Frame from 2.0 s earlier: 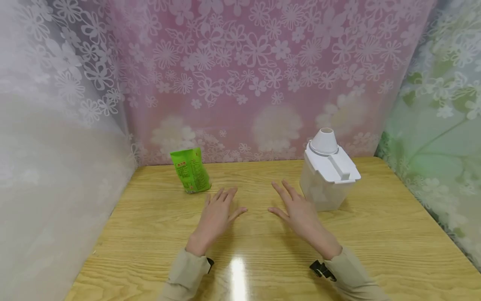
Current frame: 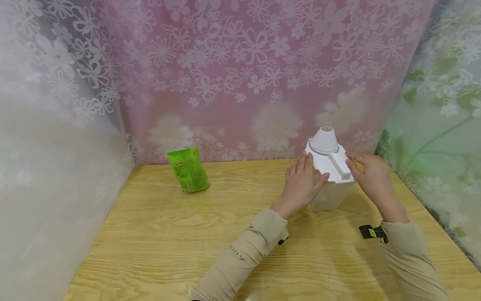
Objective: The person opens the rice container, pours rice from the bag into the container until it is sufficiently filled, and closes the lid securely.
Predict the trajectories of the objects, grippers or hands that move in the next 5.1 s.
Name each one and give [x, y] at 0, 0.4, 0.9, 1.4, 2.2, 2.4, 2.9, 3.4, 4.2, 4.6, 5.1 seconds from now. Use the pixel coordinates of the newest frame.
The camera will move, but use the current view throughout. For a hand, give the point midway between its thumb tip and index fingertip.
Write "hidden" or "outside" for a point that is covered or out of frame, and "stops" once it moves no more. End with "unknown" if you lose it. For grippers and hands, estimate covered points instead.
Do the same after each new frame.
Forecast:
translucent rice container with white lid: [328, 171] [328, 170] [321, 172] [317, 173] [314, 174] [314, 174] [314, 174] [312, 175] [308, 177] [306, 178] [302, 179]
right hand: [351, 157] [351, 157] [345, 158] [341, 160] [339, 161] [339, 161] [339, 161] [338, 163] [333, 166] [331, 166] [327, 167]

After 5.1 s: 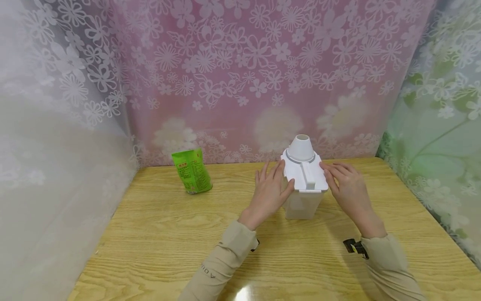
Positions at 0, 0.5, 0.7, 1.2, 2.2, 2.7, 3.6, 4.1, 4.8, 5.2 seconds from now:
translucent rice container with white lid: [303, 179] [301, 180] [300, 180] [295, 181] [289, 183] [285, 184] [279, 185] [276, 186] [271, 187] [269, 187]
right hand: [328, 168] [325, 169] [324, 170] [320, 171] [312, 172] [308, 173] [302, 174] [299, 174] [294, 175] [291, 177]

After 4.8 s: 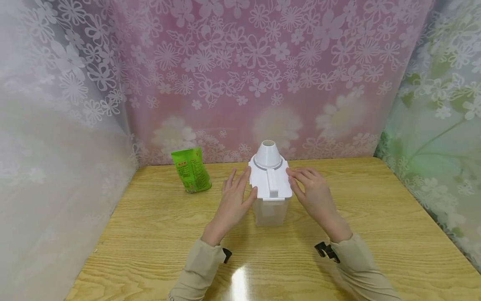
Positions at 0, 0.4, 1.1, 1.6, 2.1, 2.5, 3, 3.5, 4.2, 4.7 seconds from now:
right hand: [293, 174] [290, 176] [289, 176] [289, 175] [286, 176] [285, 176] [273, 180] [266, 185] stops

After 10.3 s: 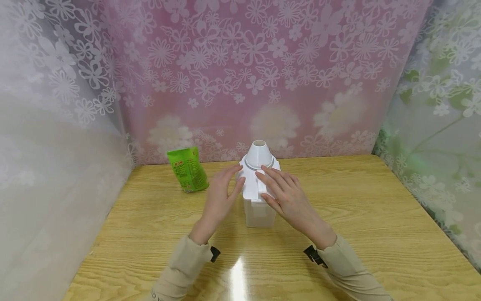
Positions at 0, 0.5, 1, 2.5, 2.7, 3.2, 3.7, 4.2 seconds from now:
left hand: [249, 172] [259, 182] stops
right hand: [264, 185] [264, 185] [265, 185] [288, 168] [287, 171] [283, 174] stops

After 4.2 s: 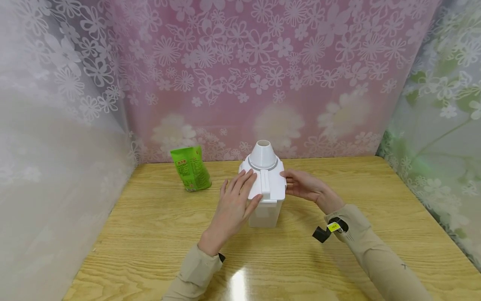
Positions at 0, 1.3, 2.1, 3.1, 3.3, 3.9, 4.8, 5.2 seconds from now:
left hand: [264, 184] [264, 185] [264, 185] [264, 184] [264, 186] [262, 186] [247, 169] [246, 175]
right hand: [284, 176] [284, 176] [288, 171] [286, 168] [283, 167] [281, 166] [274, 189] [280, 186]

